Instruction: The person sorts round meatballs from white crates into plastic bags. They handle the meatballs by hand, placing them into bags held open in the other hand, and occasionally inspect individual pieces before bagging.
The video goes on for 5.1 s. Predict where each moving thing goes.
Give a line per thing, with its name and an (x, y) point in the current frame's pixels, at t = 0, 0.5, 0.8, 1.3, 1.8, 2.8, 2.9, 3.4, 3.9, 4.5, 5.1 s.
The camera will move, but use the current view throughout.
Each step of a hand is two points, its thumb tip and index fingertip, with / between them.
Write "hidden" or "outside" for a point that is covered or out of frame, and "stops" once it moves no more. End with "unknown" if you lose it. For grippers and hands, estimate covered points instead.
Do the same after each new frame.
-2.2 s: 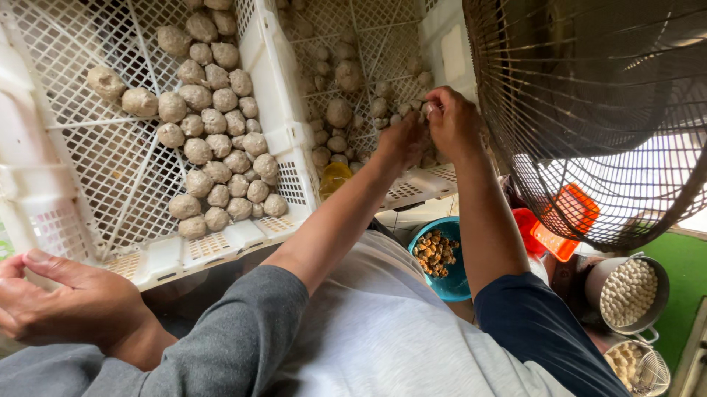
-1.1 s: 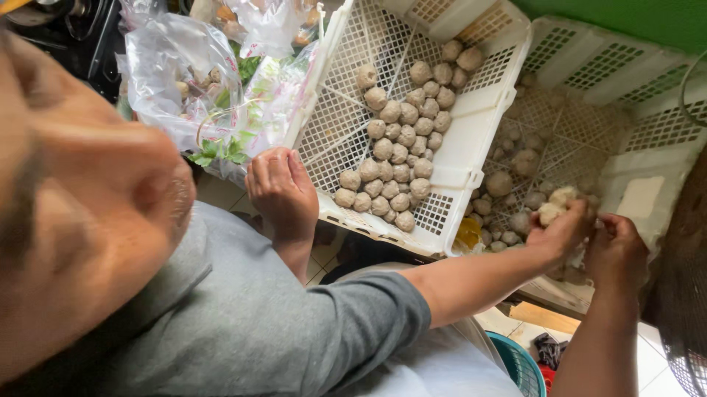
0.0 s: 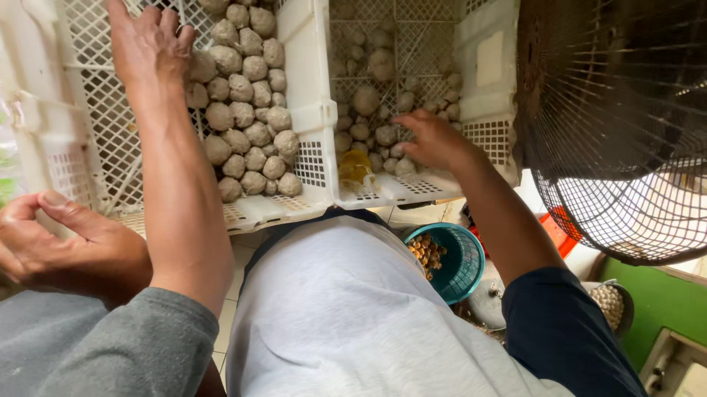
rough pale meatball: hidden (408, 109) (361, 91) (327, 98) (306, 103) (199, 198) (169, 259) hidden hidden hidden hidden
left hand: (154, 20)/(152, 23) (72, 165)/(75, 170) (49, 201)/(54, 206) (47, 200)/(52, 206) (44, 202)/(42, 203) (76, 313)/(114, 291) (124, 303)/(171, 278) (87, 258)/(56, 254) (37, 220)/(43, 215) (36, 217)/(47, 229) (30, 214)/(47, 223)
right hand: (403, 148)/(400, 122) (424, 103)/(404, 94) (381, 81)/(359, 67) (343, 86)/(307, 81) (321, 91)/(288, 93) (218, 204)/(200, 175) (187, 265)/(167, 233) (289, 223)/(284, 210) (454, 165)/(450, 151) (417, 160)/(421, 146) (418, 131)/(427, 115)

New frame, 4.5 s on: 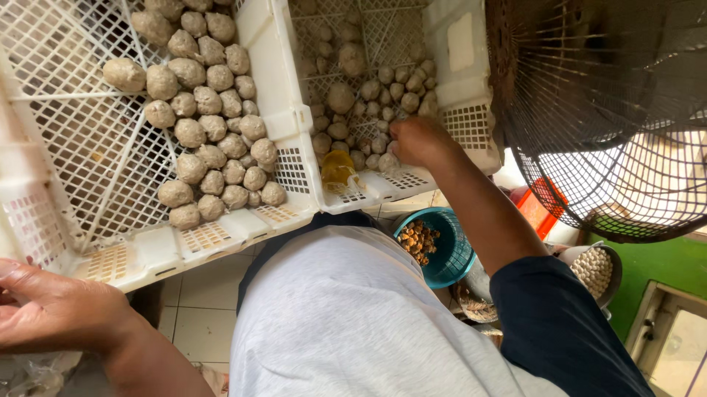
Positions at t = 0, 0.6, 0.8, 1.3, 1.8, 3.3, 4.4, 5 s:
round pale meatball: hidden hidden hidden hidden hidden hidden outside (334, 117)
left hand: (5, 266)/(20, 276) outside/(18, 271) (5, 271)/(18, 267) (5, 272)/(9, 271) (11, 268)/(15, 267) (14, 273)/(14, 271) (16, 269)/(24, 269) (20, 255)/(22, 261)
right hand: (400, 150)/(402, 136) (398, 121)/(405, 104) (430, 90)/(427, 77) (410, 108)/(408, 87) (431, 127)/(425, 100) (427, 88)/(415, 81) outside (365, 99)/(312, 80)

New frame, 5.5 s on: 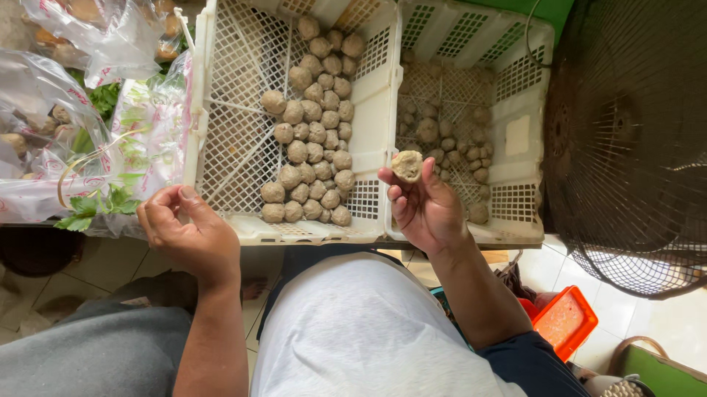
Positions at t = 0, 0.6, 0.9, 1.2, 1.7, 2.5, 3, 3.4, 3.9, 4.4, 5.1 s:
round pale meatball: (407, 167) (404, 173) (407, 176) (424, 188) (464, 153) (308, 78) (292, 90) stops
pair of medium meatballs: hidden hidden hidden hidden hidden hidden hidden (455, 92) (254, 70) hidden hidden
left hand: (186, 188)/(183, 192) (184, 189)/(184, 195) (180, 195)/(181, 199) (179, 199)/(179, 201) (179, 197)/(180, 201) (180, 202)/(179, 205) (178, 201)/(181, 205) stops
right hand: (435, 159)/(399, 162) (408, 175)/(396, 154) (412, 179)/(402, 160) (429, 187)/(421, 172) (476, 158)/(468, 141) (377, 92)/(382, 64) (459, 130)/(458, 121) (443, 95)/(448, 82) (400, 130)/(398, 120) (448, 207)/(431, 198) (415, 159)/(424, 139)

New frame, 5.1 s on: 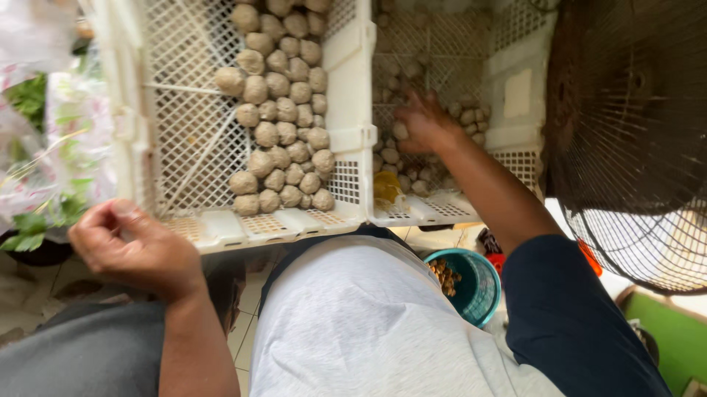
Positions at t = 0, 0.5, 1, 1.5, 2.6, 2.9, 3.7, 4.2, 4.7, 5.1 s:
pair of large meatballs: (407, 119) (367, 75) (274, 149) (314, 135) stops
large round meatball: hidden hidden hidden hidden hidden hidden hidden (427, 118) (238, 149) (291, 146)
right hand: (404, 126)/(413, 102) (368, 80)/(354, 65) (432, 95)/(435, 75) (464, 188)/(463, 168) (435, 110)/(435, 92) (396, 168)/(387, 149) (453, 117)/(454, 103) (408, 122)/(407, 104) (358, 120)/(356, 109) (397, 209)/(391, 201)

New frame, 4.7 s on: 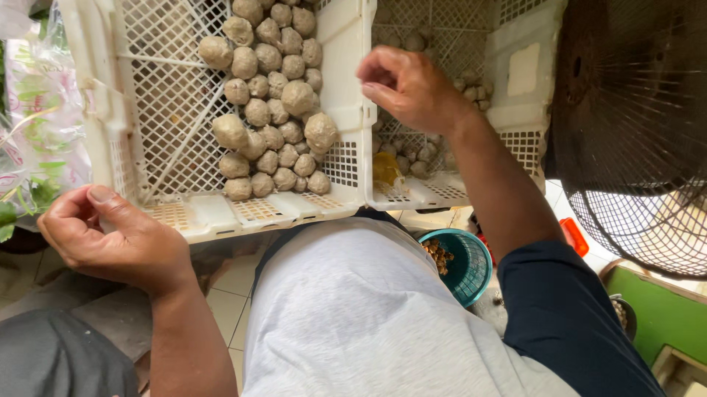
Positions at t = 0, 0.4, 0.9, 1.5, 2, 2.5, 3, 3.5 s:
small bag of yellow oil: (384, 169) (384, 169) (385, 169) (423, 129) (387, 166) stops
large round meatball: (230, 131) (286, 126) stops
left hand: (98, 198)/(102, 200) (100, 198)/(105, 200) (99, 199)/(103, 200) (95, 196)/(97, 197) (94, 188)/(91, 190) outside outside outside
right hand: (361, 99)/(358, 86) (399, 193)/(393, 185) (400, 165)/(393, 168) (442, 132)/(438, 141) (413, 185)/(401, 178) (436, 163)/(436, 151) (418, 58)/(414, 27) (401, 77)/(402, 61)

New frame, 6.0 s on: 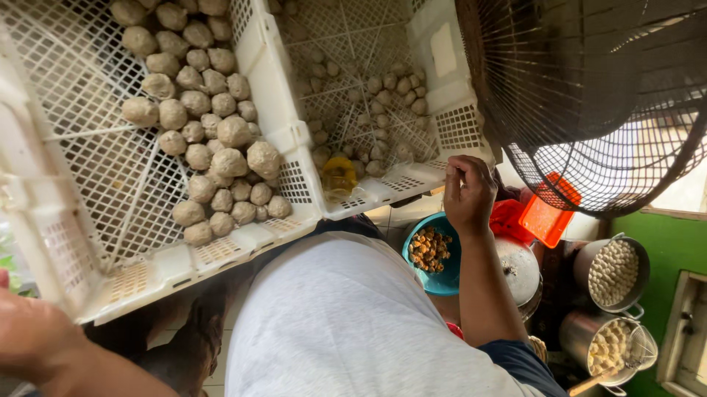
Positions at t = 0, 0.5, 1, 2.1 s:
right hand: (451, 164)/(453, 159) (417, 147)/(412, 141) (388, 127)/(374, 113) (365, 172)/(356, 157)

